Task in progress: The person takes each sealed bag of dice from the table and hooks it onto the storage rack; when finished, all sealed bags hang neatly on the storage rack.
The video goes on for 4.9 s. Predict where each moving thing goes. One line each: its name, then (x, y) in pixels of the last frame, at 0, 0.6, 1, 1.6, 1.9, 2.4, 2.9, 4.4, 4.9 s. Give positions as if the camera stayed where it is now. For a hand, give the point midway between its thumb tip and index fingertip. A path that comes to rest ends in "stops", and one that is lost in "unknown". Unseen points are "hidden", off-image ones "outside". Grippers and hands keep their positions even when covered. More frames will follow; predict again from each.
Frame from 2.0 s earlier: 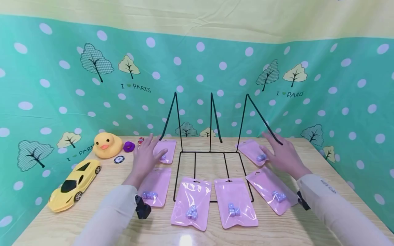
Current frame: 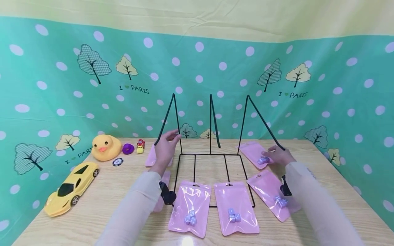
pink sealed bag of dice: (257, 155) (257, 154) (259, 153) (260, 149) (263, 146) (266, 144) (264, 149) (281, 167) (275, 164)
right hand: (266, 153) (265, 156) (267, 155) (268, 148) (269, 145) (270, 142) (269, 149) (289, 172) (284, 169)

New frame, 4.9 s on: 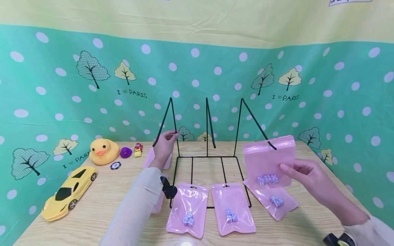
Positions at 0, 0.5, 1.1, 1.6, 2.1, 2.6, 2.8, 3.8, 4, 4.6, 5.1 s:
pink sealed bag of dice: (269, 163) (263, 155) (256, 145) (251, 136) (249, 129) (245, 124) (245, 123) (243, 121) stops
right hand: (278, 168) (271, 158) (261, 150) (257, 140) (255, 131) (251, 125) (251, 123) (256, 141) (258, 152) (259, 174) (258, 181)

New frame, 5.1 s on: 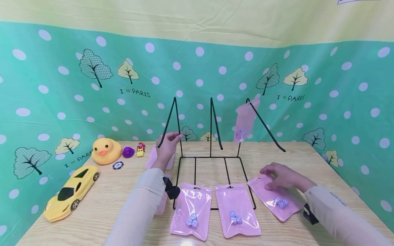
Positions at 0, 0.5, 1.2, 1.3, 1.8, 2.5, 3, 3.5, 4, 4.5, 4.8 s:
pink sealed bag of dice: (275, 197) (275, 197) (275, 197) (275, 197) (275, 196) (271, 196) (273, 188) (274, 178) (275, 176) (280, 179) (282, 175)
right hand: (262, 183) (263, 184) (262, 185) (262, 185) (263, 183) (271, 181) (280, 173) (286, 170) (289, 165) (299, 163) (299, 159)

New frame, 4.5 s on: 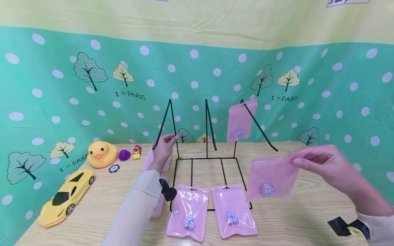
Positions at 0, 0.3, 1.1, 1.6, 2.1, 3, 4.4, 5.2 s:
pink sealed bag of dice: (273, 178) (275, 174) (258, 149) (249, 134) (244, 126) (242, 122) stops
right hand: (292, 162) (292, 158) (272, 139) (260, 124) (256, 116) (253, 112) (242, 173) (230, 194)

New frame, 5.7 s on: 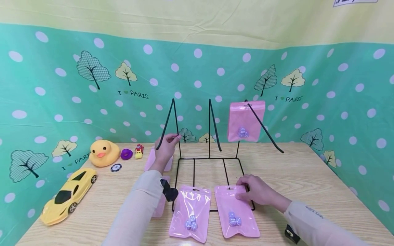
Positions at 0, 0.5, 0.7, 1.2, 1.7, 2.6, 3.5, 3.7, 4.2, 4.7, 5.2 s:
pink sealed bag of dice: (236, 211) (236, 210) (236, 209) (237, 205) (238, 192) (223, 184) (218, 169) (216, 162) (213, 143) (211, 129) (210, 122)
right hand: (234, 196) (237, 193) (239, 191) (244, 186) (248, 180) (238, 167) (230, 151) (229, 146) (224, 129) (220, 117) (218, 110)

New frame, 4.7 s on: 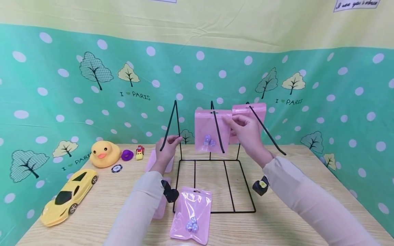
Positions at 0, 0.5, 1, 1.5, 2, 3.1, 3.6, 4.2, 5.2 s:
pink sealed bag of dice: (212, 131) (212, 124) stops
right hand: (222, 119) (220, 112) (220, 112) (224, 119) (230, 137) (208, 194) (206, 201) stops

